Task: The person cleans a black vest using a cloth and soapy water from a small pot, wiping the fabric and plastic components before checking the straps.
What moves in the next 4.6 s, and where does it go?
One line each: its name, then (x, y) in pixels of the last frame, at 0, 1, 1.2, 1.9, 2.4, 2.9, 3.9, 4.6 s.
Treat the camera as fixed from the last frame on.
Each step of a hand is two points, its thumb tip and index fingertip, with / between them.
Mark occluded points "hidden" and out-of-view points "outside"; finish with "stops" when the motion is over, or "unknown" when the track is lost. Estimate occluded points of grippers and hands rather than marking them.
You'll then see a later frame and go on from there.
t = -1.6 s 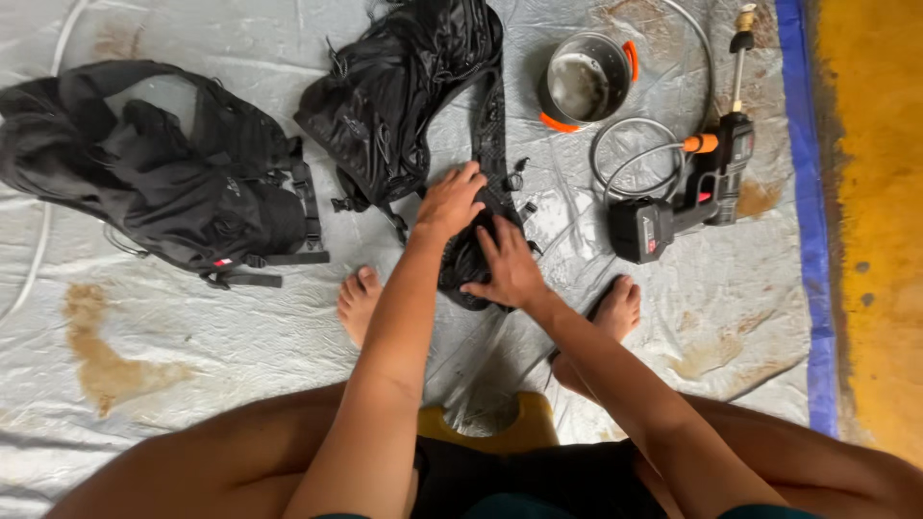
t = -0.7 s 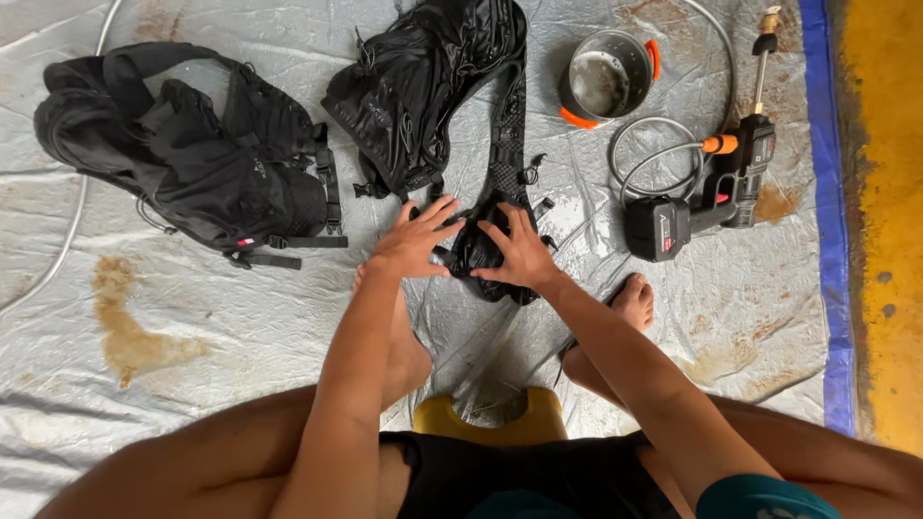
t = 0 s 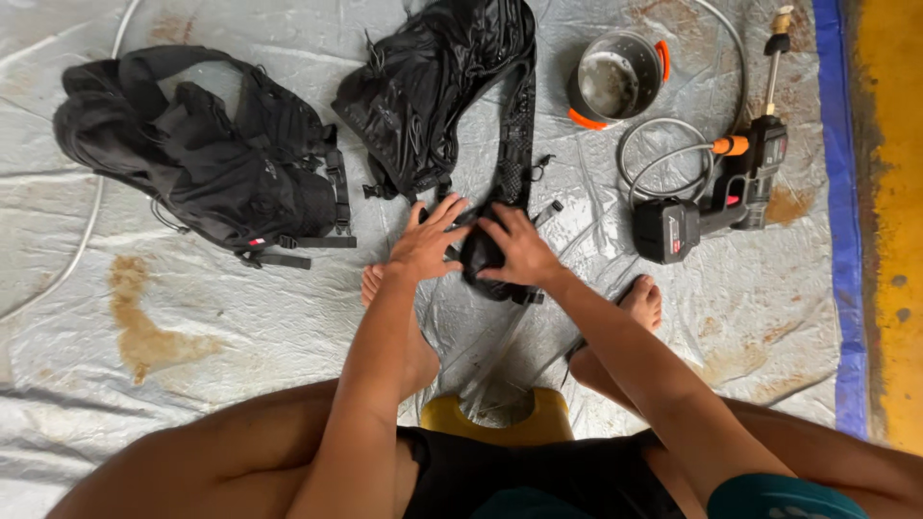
left hand: (458, 270)/(468, 230) (466, 261)/(476, 218) (469, 259)/(477, 216) (477, 265)/(482, 217) (476, 265)/(488, 216) (487, 260)/(503, 225) (482, 269)/(495, 237) (483, 272)/(496, 229)
right hand: (475, 276)/(479, 220) (488, 293)/(493, 243) (492, 271)/(508, 221) (492, 274)/(499, 219) (489, 266)/(489, 247) (525, 187)/(522, 183) (539, 198)/(524, 173) (518, 208)/(536, 187)

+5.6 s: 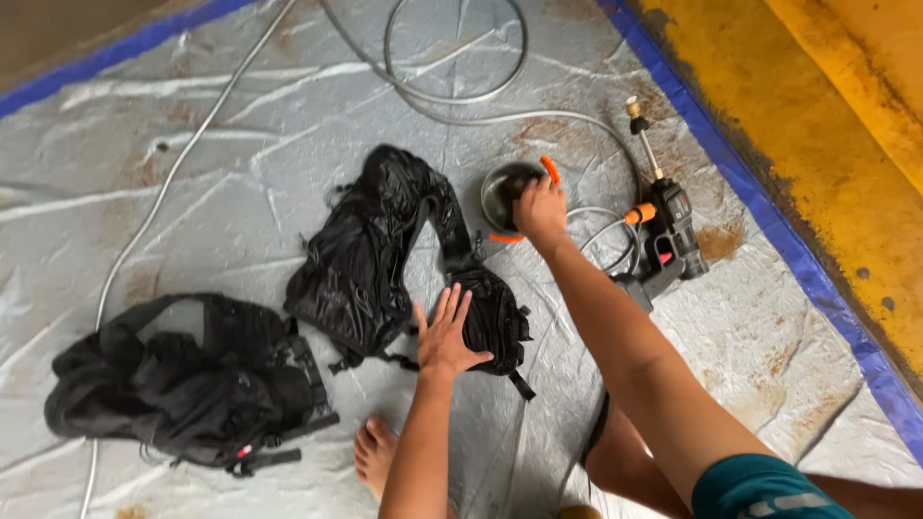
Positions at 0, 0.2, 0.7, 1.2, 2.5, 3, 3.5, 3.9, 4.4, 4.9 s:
small brown scrub brush: (519, 189) (498, 208) (494, 250) (480, 290) (479, 279) (455, 303) (460, 309) (475, 376) (486, 370) (513, 312)
left hand: (492, 356)/(470, 292) (485, 342)/(464, 278) (449, 336)/(441, 297) (472, 354)/(438, 316) (466, 372)/(490, 337) (504, 355)/(511, 325) (433, 321)/(434, 302) (450, 345)/(462, 324) (462, 362)/(459, 329) (475, 367)/(461, 321)
right hand: (515, 205)/(534, 183) (501, 226)/(512, 205) (496, 272)/(496, 235) (488, 310)/(477, 284) (491, 292)/(474, 271) (467, 315)/(449, 299) (478, 325)/(468, 294) (490, 388)/(472, 367) (500, 385)/(488, 361) (519, 333)/(520, 301)

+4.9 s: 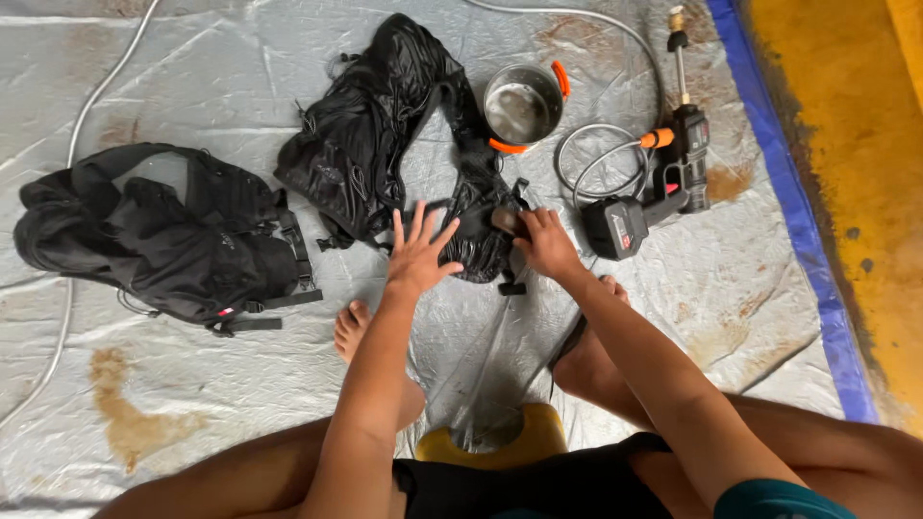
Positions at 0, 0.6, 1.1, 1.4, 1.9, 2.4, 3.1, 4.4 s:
small brown scrub brush: (509, 222) (496, 255) (517, 230) (547, 202) (546, 195) (529, 190) (533, 181) (547, 230)
left hand: (464, 266)/(457, 220) (458, 268)/(454, 217) (454, 272)/(440, 243) (473, 266)/(470, 244) (488, 239)/(487, 210) (484, 220)/(481, 199) (455, 197)/(431, 185) (484, 225)/(488, 211)
right hand: (511, 243)/(519, 212) (502, 273)/(499, 245) (503, 251)/(511, 222) (525, 215)/(545, 206) (527, 222)/(532, 210) (506, 216)/(524, 203) (505, 216)/(522, 203) (511, 223)/(510, 203)

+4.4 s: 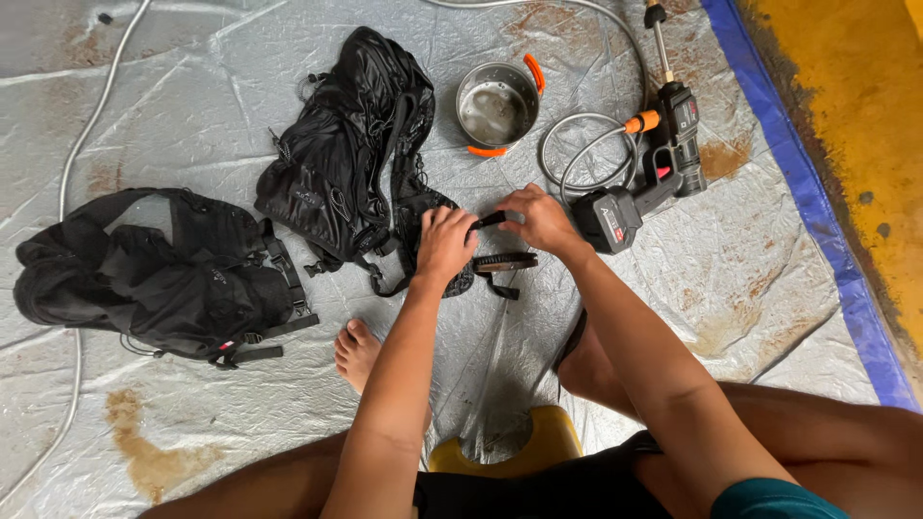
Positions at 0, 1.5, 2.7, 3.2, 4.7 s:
left hand: (473, 233)/(475, 219) (471, 234)/(469, 232) (472, 239)/(468, 231) (471, 245)/(467, 241) (461, 233)/(465, 221)
right hand: (499, 228)/(496, 209) (479, 236)/(471, 224) (482, 232)/(483, 232) (482, 244)/(484, 237) (498, 218)/(500, 215)

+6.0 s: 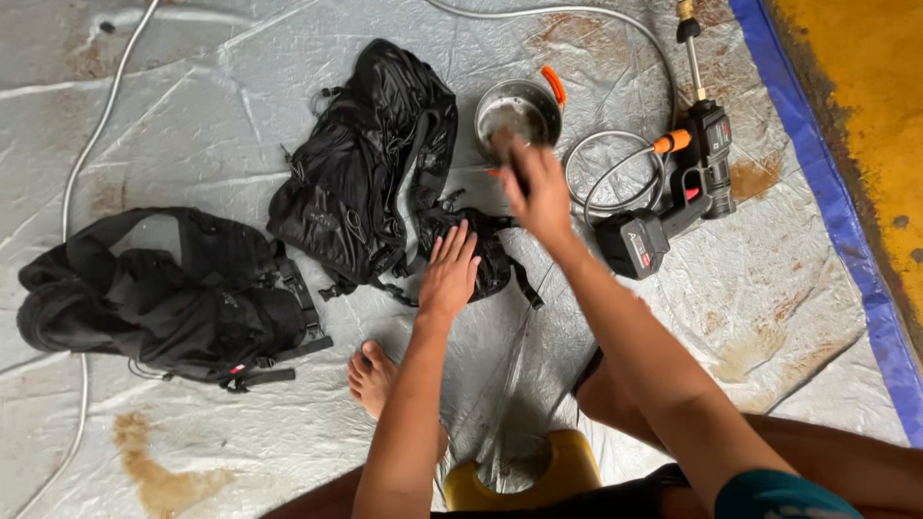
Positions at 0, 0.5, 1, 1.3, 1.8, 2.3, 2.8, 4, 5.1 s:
small brown scrub brush: (509, 153) (498, 235) (490, 251) (502, 239) (516, 228) (499, 238) (488, 248) (542, 282) (503, 242)
left hand: (479, 257)/(475, 234) (471, 281)/(473, 249) (471, 287)/(475, 248) (471, 289)/(473, 248) (472, 290)/(475, 249) (473, 290)/(475, 250) (469, 284)/(474, 249) (496, 262)/(493, 227) (490, 291)/(475, 258)
right hand: (505, 171)/(514, 142) (496, 245)/(499, 220) (495, 259)/(484, 238) (503, 249)/(495, 226) (510, 241)/(508, 211) (500, 254)/(491, 230) (492, 263)/(482, 237) (528, 208)/(535, 210) (498, 254)/(496, 233)

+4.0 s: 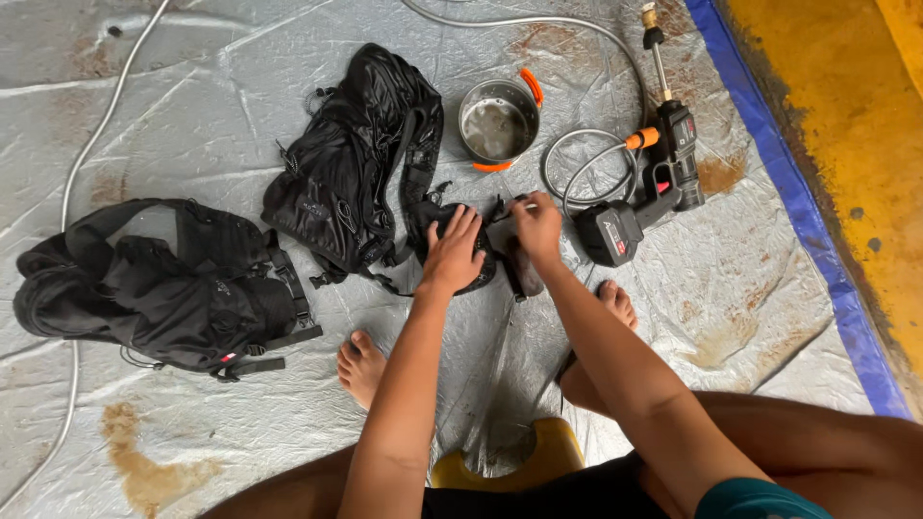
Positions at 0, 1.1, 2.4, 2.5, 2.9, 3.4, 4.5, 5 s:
small brown scrub brush: (526, 271) (489, 233) (498, 215) (520, 199) (483, 231) (524, 203) (493, 227) (494, 223)
left hand: (482, 251)/(480, 219) (477, 280)/(462, 249) (499, 287)/(491, 238) (492, 287)/(491, 236) (476, 301)/(481, 256) (474, 301)/(484, 250) (477, 298)/(481, 254) (479, 297)/(480, 257)
right hand: (513, 203)/(520, 205) (484, 245)/(483, 224) (497, 232)/(498, 208) (515, 215)/(523, 190) (482, 243)/(472, 221) (520, 219)/(525, 196) (504, 244)/(492, 213) (503, 246)/(492, 212)

